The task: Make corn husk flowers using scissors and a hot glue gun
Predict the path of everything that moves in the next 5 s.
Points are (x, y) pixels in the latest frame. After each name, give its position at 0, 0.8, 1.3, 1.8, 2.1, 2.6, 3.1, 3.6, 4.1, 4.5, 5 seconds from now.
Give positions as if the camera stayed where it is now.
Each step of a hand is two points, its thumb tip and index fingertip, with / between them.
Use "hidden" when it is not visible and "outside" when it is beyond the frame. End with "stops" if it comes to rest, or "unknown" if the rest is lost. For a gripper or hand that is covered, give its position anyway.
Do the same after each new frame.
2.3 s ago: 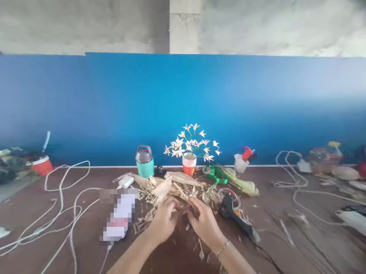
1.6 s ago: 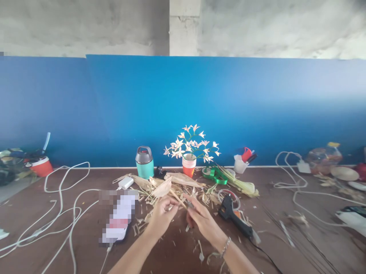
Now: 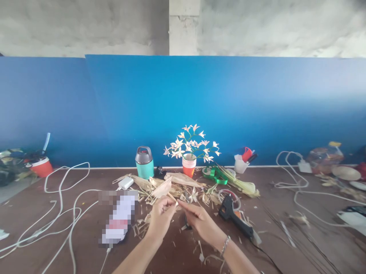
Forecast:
long wooden stick: (176, 202) (187, 202) (186, 203) (186, 202) (188, 201) (189, 199) (187, 200) (175, 201) (217, 234) (182, 203) (174, 201)
small corn husk flower: hidden hidden hidden hidden (182, 209) (184, 208) (179, 201) (175, 204) (175, 203) (173, 199) (175, 204)
left hand: (176, 204)/(177, 211) (170, 210)/(171, 215) (183, 229)/(183, 231) (172, 216)/(176, 217) (178, 212)/(181, 215) (177, 212)/(182, 204) (177, 203)/(180, 206) (177, 206)/(177, 212) (177, 203)/(173, 213) (175, 200)/(175, 206) (177, 205)/(175, 213)
right hand: (183, 211)/(175, 202) (196, 207)/(189, 198) (192, 211)/(186, 203) (192, 211)/(187, 205) (187, 208)/(188, 213) (188, 206)/(195, 214) (190, 203)/(184, 202) (187, 214)/(175, 202) (190, 215)/(177, 198) (186, 206)/(184, 190) (187, 215)/(175, 201)

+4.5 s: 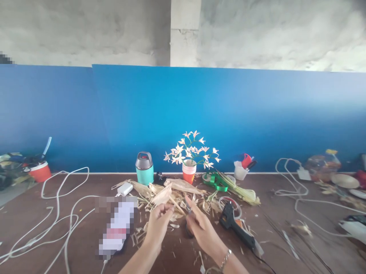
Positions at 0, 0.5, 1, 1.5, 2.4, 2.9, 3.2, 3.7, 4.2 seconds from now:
long wooden stick: (182, 211) (174, 208) (194, 192) (187, 207) (179, 210) (175, 205) (182, 209) (193, 216) (195, 219)
small corn husk flower: (173, 206) (175, 212) (174, 206) (180, 214) (178, 212) (178, 213) (180, 208) (168, 204) (173, 217)
left hand: (175, 207)/(175, 214) (178, 213)/(176, 221) (174, 208)/(174, 213) (178, 215)/(182, 214) (177, 211)/(180, 220) (174, 213)/(176, 224) (174, 212)/(174, 222) (165, 206)/(167, 210) (167, 217)/(174, 219)
right hand: (186, 214)/(184, 197) (187, 223)/(174, 208) (201, 208)/(194, 193) (189, 213)/(187, 217) (183, 218)/(176, 206) (188, 227)/(175, 205) (201, 218)/(189, 198) (199, 220)/(192, 219) (204, 225)/(198, 224)

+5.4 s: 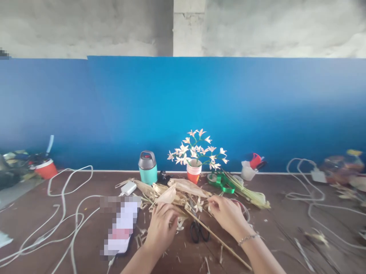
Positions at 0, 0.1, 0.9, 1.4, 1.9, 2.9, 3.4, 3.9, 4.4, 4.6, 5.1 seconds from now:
long thin corn husk strip: hidden hidden hidden hidden hidden (184, 205) (187, 203) (189, 202) (188, 200) (185, 198) (185, 196)
left hand: (176, 217)/(180, 220) (176, 219)/(182, 220) (149, 208)/(158, 206) (152, 197)/(157, 204) (155, 182)/(155, 184) (185, 195)/(183, 202) (183, 200)/(185, 202) (172, 187)/(175, 191) (188, 195)/(186, 201) (191, 196)/(185, 204) (190, 195)/(185, 205)
right hand: (214, 204)/(208, 204) (212, 202)/(207, 201) (208, 195)/(204, 197) (206, 197)/(202, 199) (206, 197)/(203, 196) (183, 203)/(186, 210) (189, 203)/(187, 208) (191, 200)/(190, 205) (190, 196)/(193, 201) (188, 195)/(189, 200) (190, 196)/(188, 203)

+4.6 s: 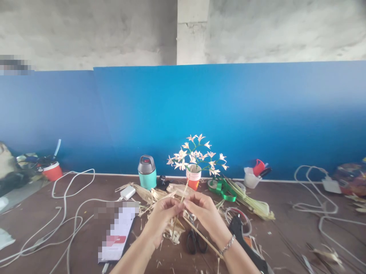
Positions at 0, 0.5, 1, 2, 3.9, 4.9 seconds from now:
long thin corn husk strip: (181, 205) (181, 203) (182, 206) (185, 207) (168, 187) hidden
small corn husk piece: hidden hidden hidden hidden (172, 194) (181, 218)
left hand: (186, 203)/(180, 212) (185, 202)/(180, 213) (189, 206)/(181, 214) (183, 209)/(186, 215) (170, 194)/(168, 202) (181, 228)/(179, 230)
right hand: (184, 202)/(185, 207) (186, 203)/(184, 210) (185, 203)/(184, 208) (187, 206)/(185, 213) (173, 182)/(169, 192) (185, 208)/(195, 222)

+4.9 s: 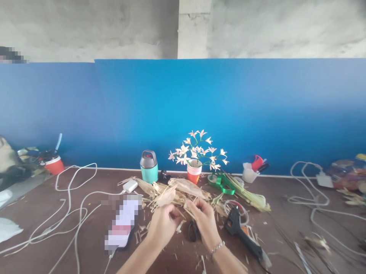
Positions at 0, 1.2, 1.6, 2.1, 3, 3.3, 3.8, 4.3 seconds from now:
left hand: (182, 218)/(181, 221) (181, 223)/(181, 234) (176, 220)/(182, 222) (181, 219)/(186, 220) (179, 216)/(182, 218) (182, 213)/(181, 219) (176, 213)/(172, 218) (181, 212)/(177, 223)
right hand: (187, 200)/(196, 213) (183, 220)/(177, 224) (180, 214)/(185, 227) (183, 214)/(185, 224) (182, 213)/(185, 219) (182, 217)/(179, 212) (189, 211)/(184, 213) (183, 217)/(178, 216)

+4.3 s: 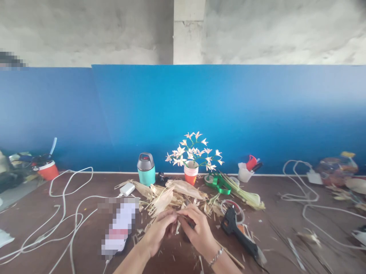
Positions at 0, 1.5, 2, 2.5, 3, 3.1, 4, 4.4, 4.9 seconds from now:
small corn husk piece: (177, 215) (183, 207) (181, 214) (182, 211) (179, 213) (178, 212) (182, 211) stops
left hand: (178, 213)/(175, 225) (174, 210)/(178, 207) (177, 217)/(179, 224) (177, 215)/(179, 220) (177, 211)/(177, 216) (176, 209)/(175, 217) (183, 214)/(180, 230) (184, 215)/(185, 228) (184, 216)/(187, 220)
right hand: (181, 218)/(176, 217) (186, 208)/(189, 224) (183, 212)/(190, 226) (184, 210)/(190, 225) (178, 215)/(182, 234) (177, 217)/(180, 235) (183, 210)/(183, 219) (186, 207)/(186, 213) (186, 209)/(187, 216)

